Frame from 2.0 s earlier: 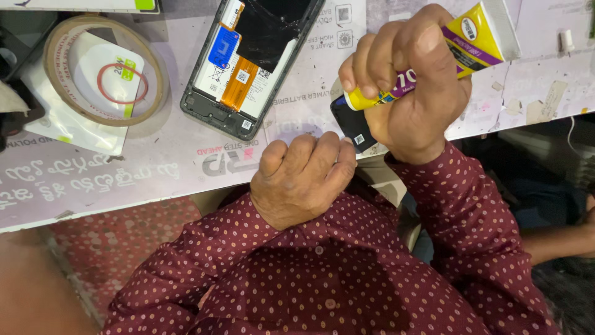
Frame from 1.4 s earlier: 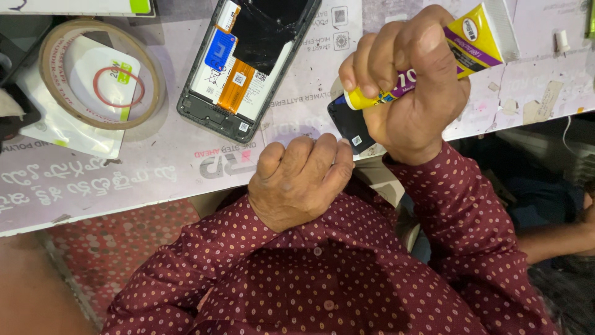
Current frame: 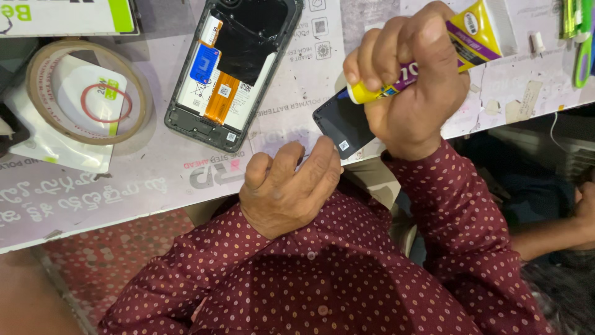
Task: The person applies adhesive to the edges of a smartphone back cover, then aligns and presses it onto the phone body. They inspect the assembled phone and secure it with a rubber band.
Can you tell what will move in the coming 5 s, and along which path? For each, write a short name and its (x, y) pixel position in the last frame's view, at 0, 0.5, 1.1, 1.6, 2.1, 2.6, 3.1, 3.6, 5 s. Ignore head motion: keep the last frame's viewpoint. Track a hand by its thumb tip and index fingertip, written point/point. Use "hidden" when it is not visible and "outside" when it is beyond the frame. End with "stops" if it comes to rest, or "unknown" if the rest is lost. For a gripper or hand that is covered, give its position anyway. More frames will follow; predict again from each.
yellow and purple glue tube: (427, 61) (428, 57) (446, 47) (441, 52) (463, 42) (488, 23) (474, 32) (498, 19) (539, 4)
left hand: (328, 157)/(330, 152) (330, 156)/(326, 153) (330, 157)/(328, 152) (332, 158)/(328, 152) (333, 157)/(329, 150) (333, 160)/(330, 150) (334, 160)/(330, 149) (335, 160)/(330, 145) (340, 165)/(333, 148)
right hand: (439, 24)/(408, 66) (444, 22)/(412, 61) (462, 11)/(428, 52) (453, 15)/(424, 58) (478, 6)/(444, 50) outside/(459, 34) outside/(456, 43) outside/(479, 25) outside/(503, 17)

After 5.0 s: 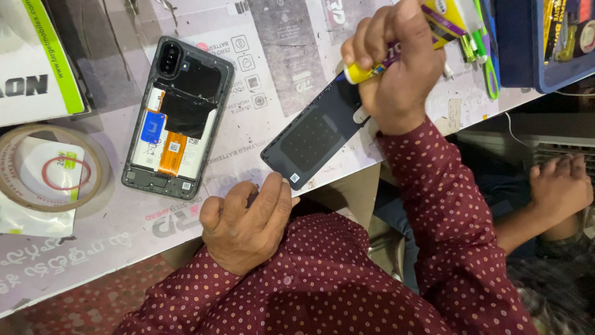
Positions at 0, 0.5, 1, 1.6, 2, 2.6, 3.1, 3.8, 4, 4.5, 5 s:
yellow and purple glue tube: (407, 43) (414, 39) (421, 35) (425, 31) (427, 30) (430, 26) (430, 29) (429, 31) (438, 40) (433, 36) (436, 40)
left hand: (291, 196)/(282, 182) (289, 194)/(281, 179) (289, 196)/(280, 183) (289, 197)/(280, 182) (306, 217)/(278, 199) (329, 130)/(327, 129) (325, 130)/(325, 134) stops
right hand: (414, 10)/(388, 54) (427, 5)/(402, 47) (428, 3)/(404, 45) outside/(411, 38) outside/(411, 39) outside/(412, 32) outside/(411, 37) outside/(411, 38) (447, 8)/(422, 51) (439, 3)/(412, 49) (444, 6)/(412, 53)

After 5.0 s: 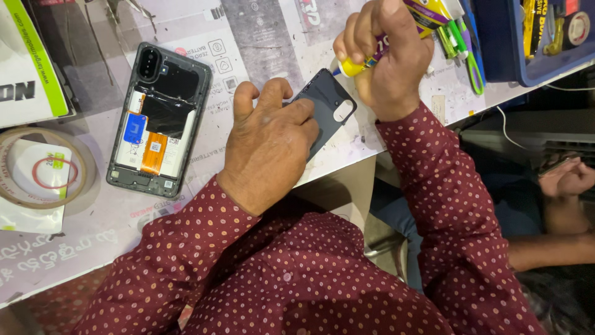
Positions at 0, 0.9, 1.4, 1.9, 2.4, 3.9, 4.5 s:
yellow and purple glue tube: (398, 36) (411, 53) (407, 49) (415, 57) (394, 33) (413, 60) (419, 68)
right hand: (399, 4)/(379, 51) (413, 26)/(399, 52) (408, 19)/(393, 52) (415, 29)/(405, 60) outside/(379, 39) (413, 32)/(403, 61) (418, 44)/(408, 73)

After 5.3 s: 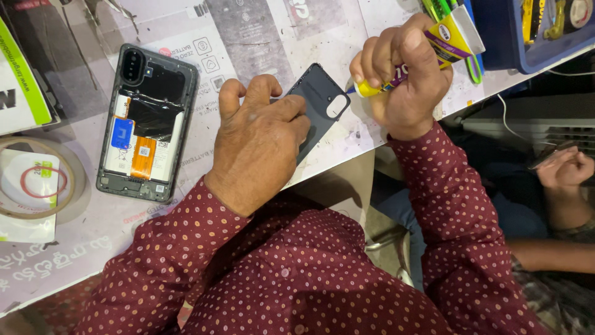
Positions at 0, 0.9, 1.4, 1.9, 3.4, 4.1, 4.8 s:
yellow and purple glue tube: (415, 61) (415, 64) (418, 69) (418, 70) (404, 92) (395, 96) (394, 98)
right hand: (417, 37)/(406, 68) (417, 42)/(406, 71) (422, 45)/(408, 74) (419, 47)/(406, 75) (402, 71)/(391, 96) (392, 76)/(383, 102) (392, 76)/(382, 102)

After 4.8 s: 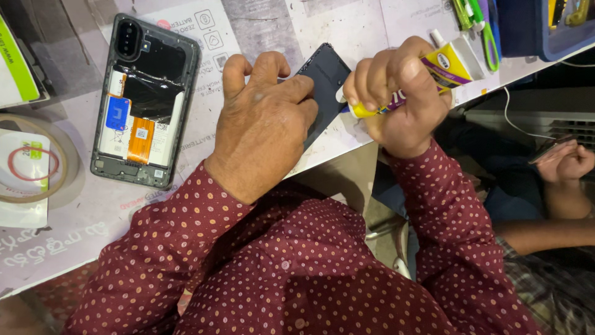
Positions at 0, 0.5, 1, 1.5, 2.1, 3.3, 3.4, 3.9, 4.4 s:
yellow and purple glue tube: (414, 87) (412, 86) (400, 97) (393, 103) (387, 110) (379, 114) (372, 120) (366, 130) (363, 135)
left hand: (304, 109)/(306, 115) (303, 111)/(305, 113) (303, 108)/(305, 113) (297, 105)/(302, 112) (299, 103)/(303, 110) (297, 104)/(301, 108) (296, 105)/(300, 109) (298, 103)/(302, 104) (297, 103)/(296, 103)
right hand: (415, 62)/(399, 90) (411, 64)/(397, 90) (399, 77)/(386, 100) (390, 84)/(379, 108) (384, 91)/(375, 111) (377, 95)/(366, 113) (366, 104)/(361, 121) (361, 112)/(355, 128) (353, 117)/(351, 133)

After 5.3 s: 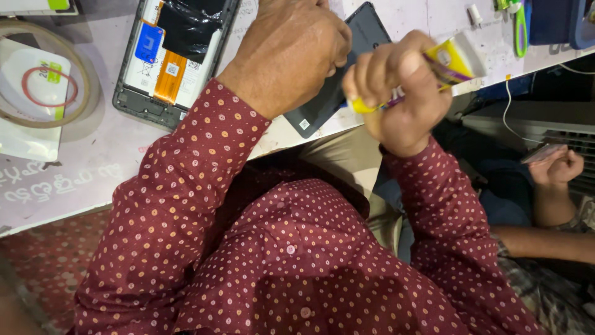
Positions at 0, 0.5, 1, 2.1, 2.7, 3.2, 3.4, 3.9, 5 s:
yellow and purple glue tube: (416, 82) (421, 81) (399, 100) (418, 86) (383, 112) (380, 114) (379, 116) (384, 111) (357, 109)
left hand: (330, 59)/(335, 64) (332, 59)/(338, 65) (333, 57)/(330, 57) (335, 58)/(338, 61) (335, 62)/(327, 61) (333, 60)/(329, 60) (334, 58)/(330, 58) (330, 60)/(322, 62) (292, 166)/(296, 144)
right hand: (412, 60)/(397, 85) (420, 58)/(404, 82) (393, 83)/(381, 104) (413, 63)/(398, 88) (377, 96)/(369, 115) (372, 96)/(367, 117) (371, 99)/(365, 119) (376, 97)/(369, 116) (343, 96)/(348, 115)

